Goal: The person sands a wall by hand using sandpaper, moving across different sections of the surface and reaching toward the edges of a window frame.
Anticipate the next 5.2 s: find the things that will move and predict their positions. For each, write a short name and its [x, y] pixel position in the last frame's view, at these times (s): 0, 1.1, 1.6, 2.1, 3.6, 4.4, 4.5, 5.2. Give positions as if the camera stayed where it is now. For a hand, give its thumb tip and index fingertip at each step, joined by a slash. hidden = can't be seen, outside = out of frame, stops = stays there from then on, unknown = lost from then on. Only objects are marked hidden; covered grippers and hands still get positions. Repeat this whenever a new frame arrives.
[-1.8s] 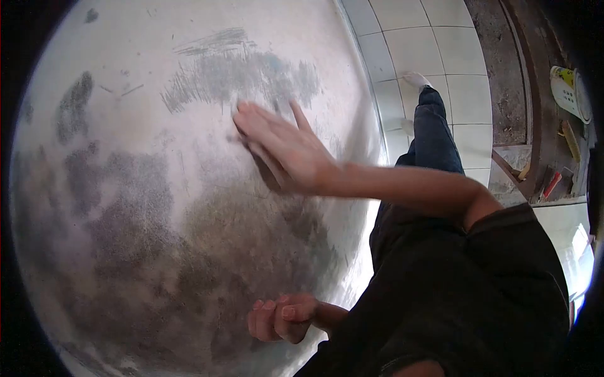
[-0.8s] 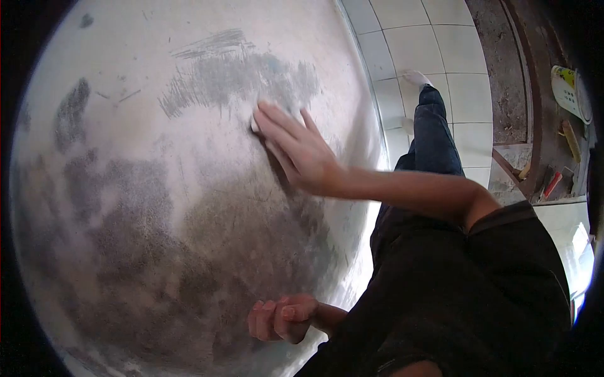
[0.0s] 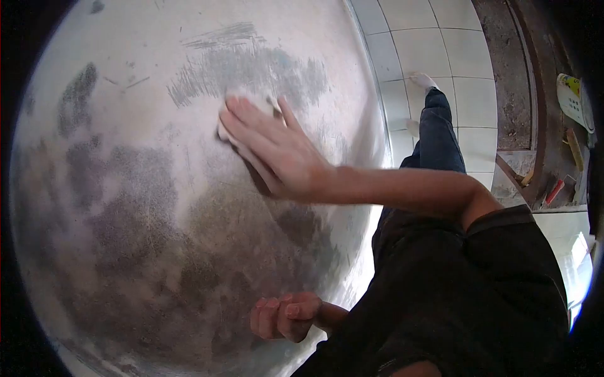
folded piece of sandpaper: [245, 117] [244, 151] [223, 144] [177, 111] [224, 161] [206, 146] [182, 137] [212, 113]
right hand: [244, 152]/[223, 115] [255, 171]/[233, 142] [228, 174]/[201, 138] [198, 143]/[161, 116] [238, 179]/[203, 170] [223, 168]/[187, 148] [198, 169]/[165, 138] [227, 147]/[200, 115]

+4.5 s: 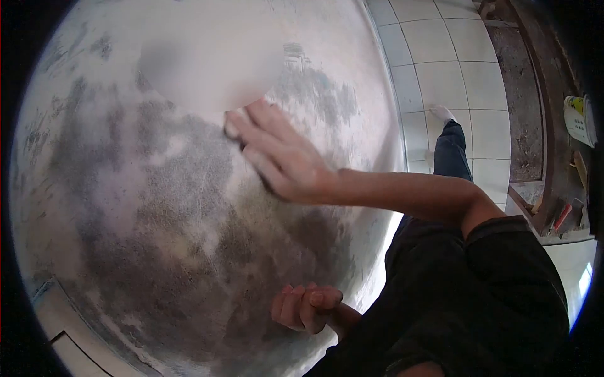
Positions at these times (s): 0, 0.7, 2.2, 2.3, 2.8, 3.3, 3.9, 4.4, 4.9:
folded piece of sandpaper: [245, 123] [270, 111] [271, 111] [261, 152] [276, 160] [264, 114] [273, 176] [273, 182] [353, 242]
left hand: [313, 299]/[309, 292] [313, 300]/[308, 292] [309, 298]/[307, 290] [310, 297]/[308, 289] [308, 296]/[306, 291] [311, 298]/[309, 291] [312, 295]/[309, 288] [345, 236]/[330, 222] [347, 246]/[346, 223]
right hand: [252, 153]/[231, 120] [278, 142]/[260, 110] [279, 147]/[259, 115] [266, 182]/[241, 153] [282, 184]/[259, 157] [274, 149]/[258, 115] [283, 193]/[256, 167] [308, 205]/[283, 191] outside

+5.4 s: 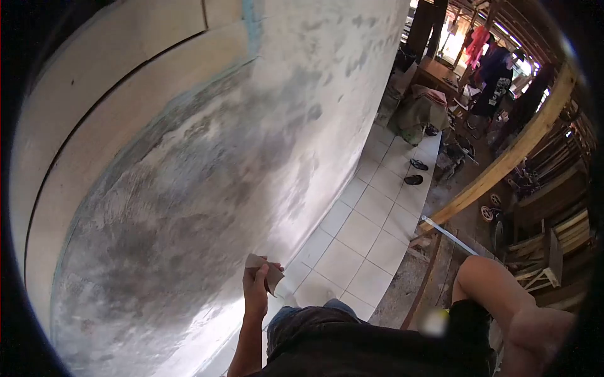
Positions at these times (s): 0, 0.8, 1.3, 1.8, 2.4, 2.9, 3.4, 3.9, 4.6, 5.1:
folded piece of sandpaper: [265, 271] [193, 304] hidden hidden hidden [282, 231] [306, 240] [278, 224] [280, 202] [286, 210]
left hand: [264, 265]/[266, 259] [174, 317]/[161, 280] [206, 212]/[73, 104] [233, 127]/[183, 79] unknown

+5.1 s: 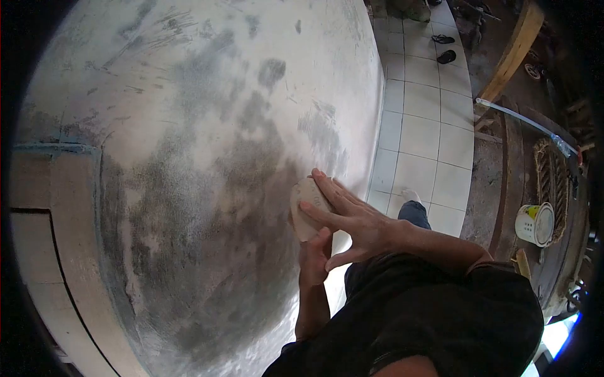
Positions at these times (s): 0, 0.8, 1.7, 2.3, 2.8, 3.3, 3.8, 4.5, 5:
folded piece of sandpaper: [311, 207] [317, 134] [286, 153] [279, 201] [292, 163] [289, 163] [285, 183] [283, 192] [282, 182]
left hand: [320, 236]/[317, 204] [262, 304]/[247, 273] [260, 324]/[252, 308] [262, 325]/[254, 309] [261, 324]/[253, 309] [259, 320]/[254, 303] [262, 316]/[256, 301] [261, 313]/[256, 296] [260, 310]/[255, 294]
right hand: [325, 259]/[304, 201] [324, 164]/[320, 131] [281, 185]/[277, 156] [279, 221]/[265, 203] [294, 190]/[284, 167] [285, 194]/[275, 171] [290, 204]/[276, 189] [280, 209]/[265, 196] [282, 205]/[269, 190]

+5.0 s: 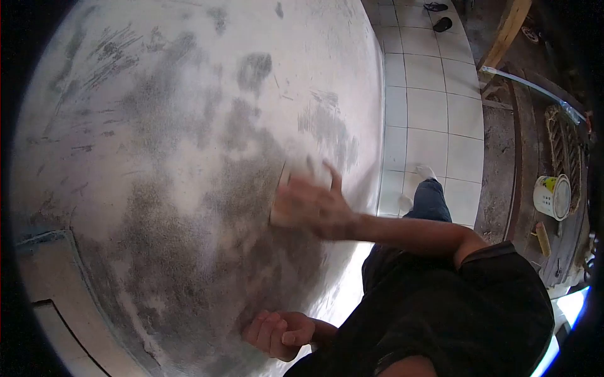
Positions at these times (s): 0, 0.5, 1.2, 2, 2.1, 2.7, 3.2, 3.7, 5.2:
folded piece of sandpaper: [289, 193] [305, 121] [230, 135] [177, 150] [199, 173] [188, 146] [211, 169] [221, 167] [217, 194]
right hand: [293, 217]/[275, 208] [298, 147]/[286, 117] [243, 167]/[212, 139] [197, 201]/[159, 161] [210, 228]/[172, 189] [203, 195]/[173, 142] [226, 211]/[192, 163] [238, 201]/[206, 154] [242, 223]/[202, 191]

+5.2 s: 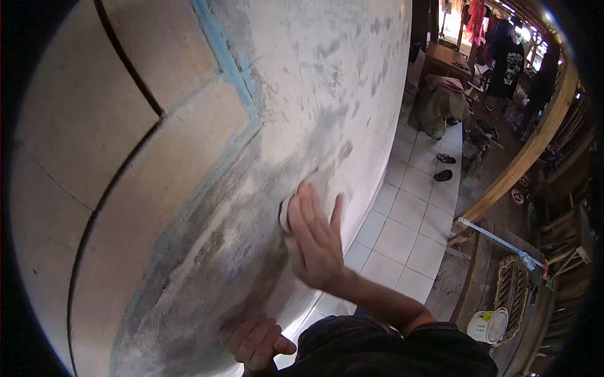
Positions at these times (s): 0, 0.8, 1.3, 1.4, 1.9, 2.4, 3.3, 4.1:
folded piece of sandpaper: [299, 203] [293, 203] [303, 169] [291, 202] [313, 196] [337, 160] [291, 160] [286, 163]
right hand: [295, 232]/[295, 193] [284, 235]/[287, 194] [291, 206]/[300, 161] [283, 240]/[285, 198] [303, 227]/[310, 189] [322, 186]/[333, 151] [277, 201]/[279, 146] [282, 206]/[277, 155]

